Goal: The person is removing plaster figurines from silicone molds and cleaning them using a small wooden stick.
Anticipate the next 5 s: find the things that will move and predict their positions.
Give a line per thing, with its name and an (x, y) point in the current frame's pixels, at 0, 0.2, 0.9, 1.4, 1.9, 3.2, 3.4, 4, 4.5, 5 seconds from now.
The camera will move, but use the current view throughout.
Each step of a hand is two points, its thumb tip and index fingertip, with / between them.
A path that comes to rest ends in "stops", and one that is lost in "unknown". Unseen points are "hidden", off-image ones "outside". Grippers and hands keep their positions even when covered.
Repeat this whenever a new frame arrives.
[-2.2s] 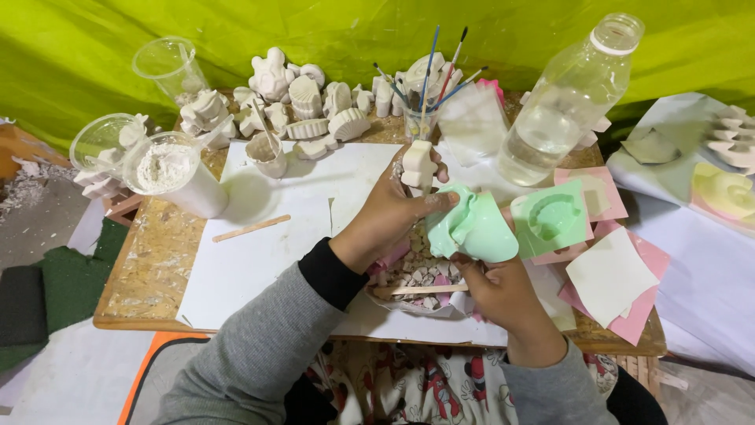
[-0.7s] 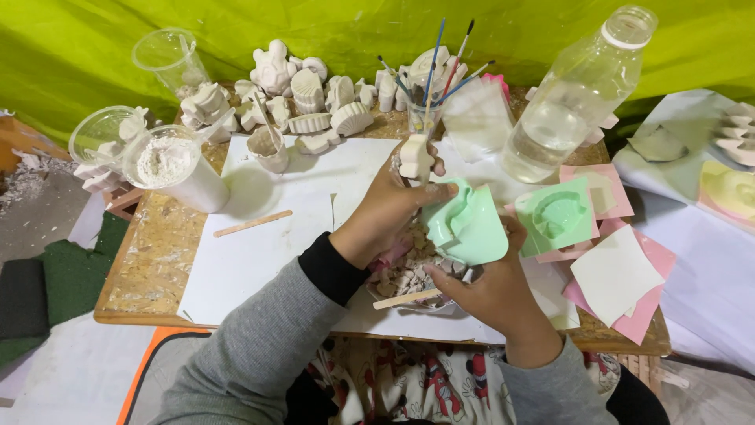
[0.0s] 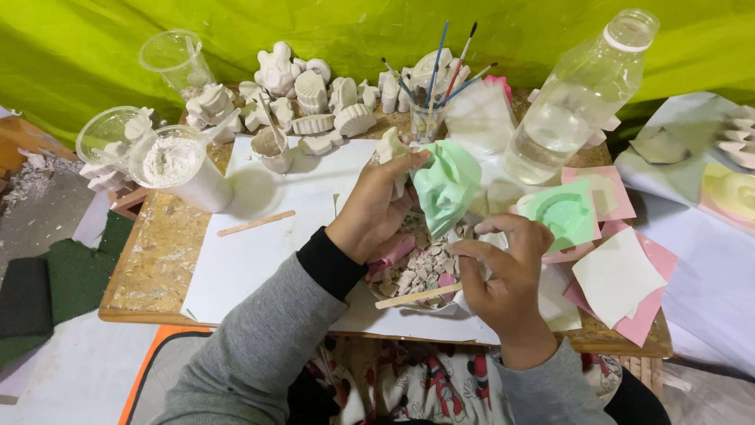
white plaster figurine: (393, 151) (396, 151) (391, 146) (390, 146) (390, 146) (388, 144) (389, 145) (393, 142) (401, 156) (406, 169)
mint green floppy silicone mold: (446, 185) (448, 184) (440, 188) (431, 202) (429, 202) (428, 199) (429, 198) (428, 193) (436, 205) (451, 213)
wooden popsicle stick: (418, 295) (418, 295) (424, 274) (474, 224) (476, 226) (472, 229) (473, 229) (483, 228) (481, 239) (486, 246)
left hand: (430, 152)/(420, 149) (432, 160)/(420, 149) (430, 159)/(422, 144) (431, 160)/(412, 145) (432, 153)/(411, 138) (427, 157)/(408, 142) (430, 157)/(408, 143) (439, 158)/(416, 129) (446, 186)/(425, 141) (448, 193)/(426, 149)
right hand: (460, 246)/(452, 253) (447, 253)/(437, 242) (452, 285)/(452, 285) (504, 237)/(501, 236) (508, 236)/(504, 234) (502, 238)/(498, 240) (502, 238)/(498, 239) (517, 241)/(515, 242) (505, 245)/(501, 244) (498, 251)/(487, 260)

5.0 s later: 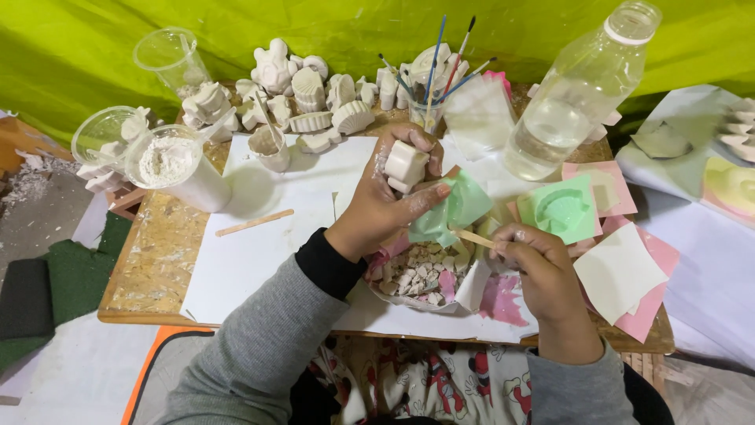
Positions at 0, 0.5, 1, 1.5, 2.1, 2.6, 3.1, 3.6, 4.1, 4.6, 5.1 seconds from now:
white plaster figurine: (405, 165) (404, 165) (393, 146) (379, 140) (377, 140) (375, 140) (374, 139) (373, 139) (379, 144) (426, 176) (438, 193)
mint green floppy silicone mold: (451, 209) (450, 206) (436, 190) (418, 184) (414, 190) (413, 193) (413, 192) (414, 192) (441, 183) (504, 224) (521, 237)
wooden popsicle stick: (486, 242) (491, 237) (480, 228) (478, 220) (456, 231) (451, 233) (458, 231) (460, 230) (444, 255) stops
left hand: (447, 189)/(425, 145) (449, 192)/(428, 150) (438, 161)/(414, 128) (420, 146)/(397, 120) (416, 143)/(395, 126) (415, 146)/(395, 130) (414, 147)/(394, 130) (414, 146)/(392, 128) (416, 153)/(395, 120) (469, 210)/(453, 160) (481, 221)/(464, 173)
right hand: (498, 247)/(487, 256) (508, 244)/(502, 249) (502, 234)/(497, 236) (496, 240)/(494, 236) (473, 241)/(473, 241) (467, 247)/(470, 245) (479, 244)/(478, 241) (480, 243)/(478, 244) (445, 266)/(464, 236) (483, 266)/(516, 225) (496, 231)/(515, 236)

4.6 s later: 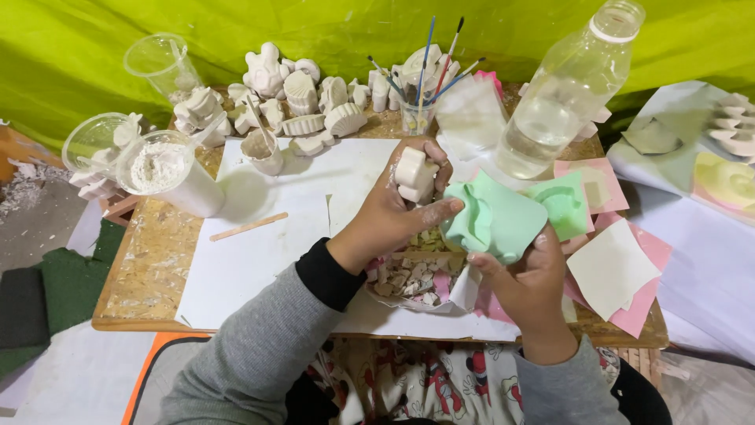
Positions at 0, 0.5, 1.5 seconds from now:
white plaster figurine: (414, 175) (426, 190) (420, 176)
mint green floppy silicone mold: (492, 220) (509, 233) (515, 206)
left hand: (457, 207)/(440, 158) (469, 217)/(451, 171) (410, 147)/(439, 147)
right hand: (474, 263)/(505, 221) (485, 228)/(503, 231) (506, 210)/(519, 191)

